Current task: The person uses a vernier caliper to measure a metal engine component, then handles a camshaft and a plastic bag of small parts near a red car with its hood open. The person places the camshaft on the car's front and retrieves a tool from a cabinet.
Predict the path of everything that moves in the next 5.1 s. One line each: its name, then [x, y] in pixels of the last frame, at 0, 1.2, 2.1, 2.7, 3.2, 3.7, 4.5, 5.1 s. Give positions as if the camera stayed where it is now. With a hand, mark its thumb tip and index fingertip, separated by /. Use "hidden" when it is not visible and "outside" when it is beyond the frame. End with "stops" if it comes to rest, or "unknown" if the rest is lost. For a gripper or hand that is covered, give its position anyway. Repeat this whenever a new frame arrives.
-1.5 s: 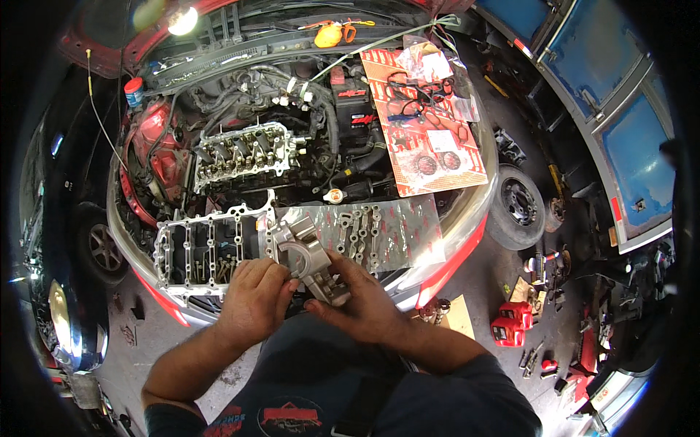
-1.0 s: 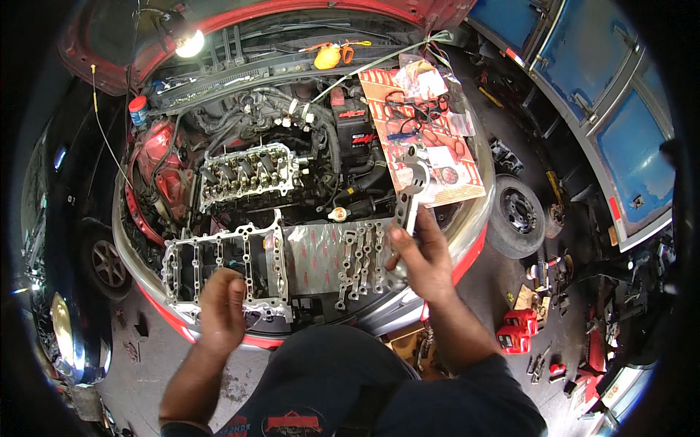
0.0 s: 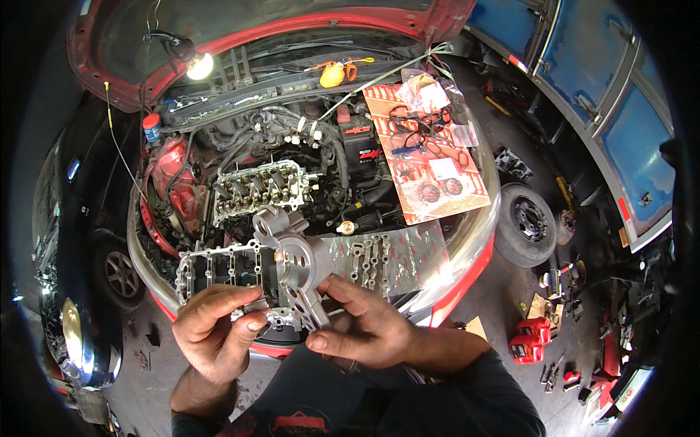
aluminium camshaft bearing cap: [297, 268] [315, 283] [295, 281] [297, 285] [306, 276] [306, 282] [319, 284] [308, 285]
small cylindrical metal insert: [255, 306] [258, 321] [267, 298] [262, 307] [264, 307] [263, 312] [256, 320] [271, 311]
left hand: [263, 318]/[250, 289] [271, 337]/[253, 307] [255, 309]/[266, 284] [249, 309]/[267, 282] [259, 324]/[254, 291] [258, 332]/[252, 300] [247, 342]/[240, 307] [273, 329]/[257, 304]
right hand: [309, 345]/[300, 300] [348, 322]/[292, 288] [308, 351]/[296, 302] [305, 361]/[296, 300] [313, 346]/[298, 299] [319, 331]/[294, 297] [349, 317]/[289, 286] [317, 325]/[293, 299]

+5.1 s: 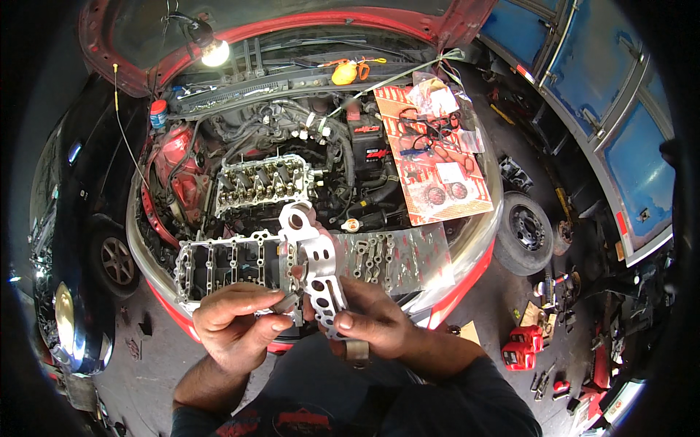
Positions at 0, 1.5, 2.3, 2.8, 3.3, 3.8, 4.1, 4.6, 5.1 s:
aluminium camshaft bearing cap: [323, 279] [312, 279] [306, 287] [302, 324] [303, 324] [297, 330] [295, 327] [289, 337] [284, 348]
small cylindrical metal insert: [285, 304] [292, 298] [293, 309] [294, 340] [293, 341] [287, 341] hidden hidden hidden
left hand: [287, 322]/[271, 296] [288, 313]/[283, 294] [286, 321]/[288, 304] [285, 347]/[289, 338] [284, 348]/[288, 339] [285, 349]/[276, 342] [282, 348]/[271, 321] [284, 357]/[280, 316] [285, 370]/[276, 324]
right hand: [332, 319]/[305, 293] [309, 328]/[307, 293] [312, 334]/[307, 307] [313, 358]/[299, 340] [313, 363]/[298, 340] [308, 369]/[295, 340] [309, 366]/[295, 342] [311, 378]/[293, 345] [312, 391]/[300, 363]

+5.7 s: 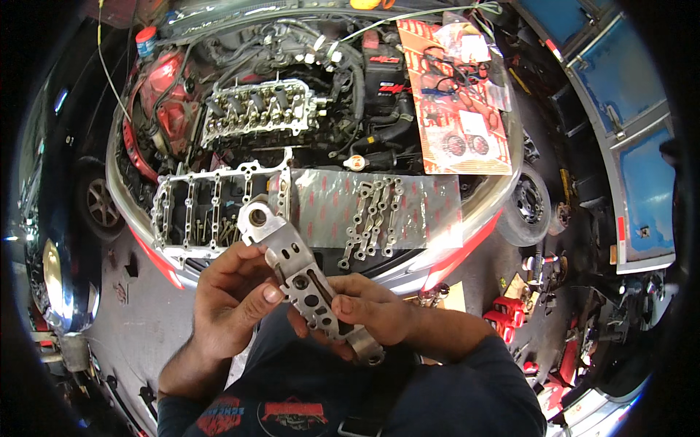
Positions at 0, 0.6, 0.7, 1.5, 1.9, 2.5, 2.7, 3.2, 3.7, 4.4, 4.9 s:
aluminium camshaft bearing cap: [303, 282] [317, 269] [314, 274] [266, 316] [266, 340] [271, 307] [276, 295] [272, 309] [298, 252] [285, 258] [277, 257]
left hand: [272, 293]/[266, 244] [273, 279]/[270, 235] [268, 280]/[268, 233] [277, 354]/[266, 273] [289, 375]/[273, 298] [283, 343]/[266, 277] [283, 336]/[269, 269] [282, 345]/[265, 282] [283, 275]/[281, 262] [274, 281]/[269, 272] [264, 283]/[273, 262]
right hand: [333, 295]/[303, 322] [348, 250]/[285, 289] [334, 261]/[285, 299] [306, 363]/[280, 317] [308, 371]/[280, 317] [304, 352]/[276, 306] [305, 344]/[280, 298] [301, 353]/[279, 311] [304, 302]/[326, 237] [301, 302]/[314, 240] [297, 303]/[309, 244]

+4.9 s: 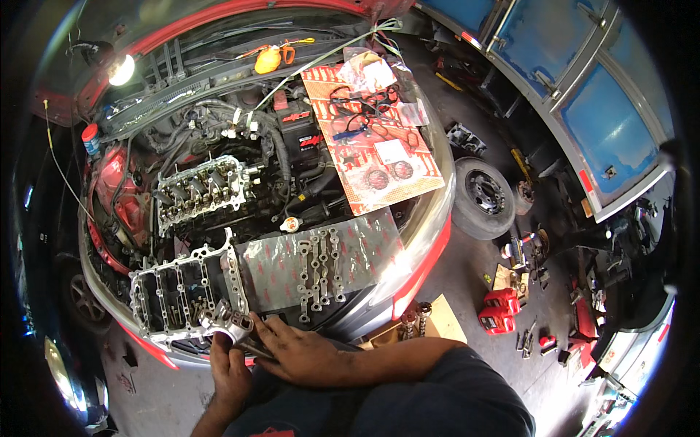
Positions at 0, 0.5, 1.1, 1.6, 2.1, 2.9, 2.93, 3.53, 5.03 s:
aluminium camshaft bearing cap: [236, 328] [233, 337] [258, 318] [252, 329] [251, 326] [301, 261] [295, 267] [265, 259] [271, 284]
small cylindrical metal insert: hidden hidden hidden hidden hidden [212, 343] [215, 341] [241, 335] hidden
left hand: [233, 351]/[237, 332] [239, 355]/[241, 339] [256, 338]/[256, 340] [252, 345]/[256, 352] [248, 343]/[260, 351] [209, 338]/[221, 344] [208, 337]/[217, 340] [243, 341]/[238, 340] [252, 398]/[264, 396]
right hand: [262, 363]/[256, 312] [261, 369]/[256, 320] [276, 355]/[278, 321] [275, 366]/[271, 325] [278, 361]/[272, 322] [298, 291]/[312, 270] [290, 292]/[302, 276] [265, 281]/[278, 269] [269, 398]/[273, 394]

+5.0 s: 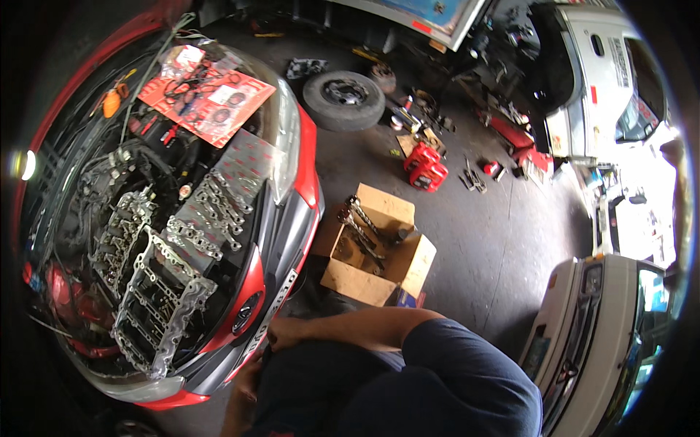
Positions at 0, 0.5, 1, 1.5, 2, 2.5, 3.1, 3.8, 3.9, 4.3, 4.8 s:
small cylindrical metal insert: hidden hidden hidden hidden [249, 83] [195, 78] [207, 93] [197, 100] [191, 99] [190, 107] hidden
small clear plastic bag: hidden hidden hidden [172, 78] [170, 75] [183, 104] [184, 112] [173, 117] [172, 115] [177, 117] [170, 114]
left hand: [261, 358]/[270, 350] [254, 356]/[259, 341] [218, 277]/[221, 272] [184, 79]/[172, 78] [157, 67]/[163, 72] [170, 82]/[172, 102] [199, 123]/[175, 93] [174, 132]/[149, 106] [174, 130]/[150, 105] [178, 131]/[152, 107] [168, 132]/[140, 108]
right hand: [276, 349]/[277, 345] [261, 334]/[256, 330] [297, 219]/[298, 220] [346, 177]/[345, 181] [258, 86]/[256, 81] [203, 81]/[198, 71] [217, 93]/[211, 86] [211, 102]/[203, 93] [203, 99]/[198, 89] [201, 109]/[189, 101] [194, 110]/[182, 105]

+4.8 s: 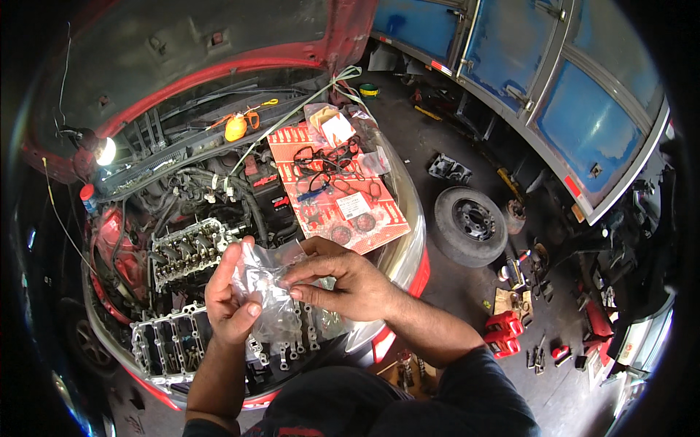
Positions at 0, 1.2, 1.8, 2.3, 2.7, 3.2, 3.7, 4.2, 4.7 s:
small clear plastic bag: [266, 284] [404, 242] [434, 261] [351, 252] [367, 272] [362, 286] [357, 301] [379, 297] [358, 293]
small red and white cardboard box: [332, 126] [332, 126] [345, 144] [343, 228] [338, 249] [335, 268] [308, 269] [330, 283] [339, 285]
small white parts packet: hidden hidden hidden hidden hidden hidden [342, 274] [362, 275] [354, 319]
left hand: [256, 307]/[233, 244] [341, 168]/[346, 160] [329, 150]/[327, 144] [312, 243]/[324, 225] [304, 272]/[321, 257] [306, 290]/[342, 257] [298, 290]/[317, 252] [335, 303]/[338, 259] [346, 303]/[334, 258]
right hand: [296, 300]/[285, 282] [407, 252]/[403, 235] [436, 269]/[433, 253] [379, 279]/[363, 249] [385, 290]/[377, 259] [349, 315]/[334, 288] [360, 294]/[360, 279] [381, 276]/[377, 265] [373, 299]/[370, 270]

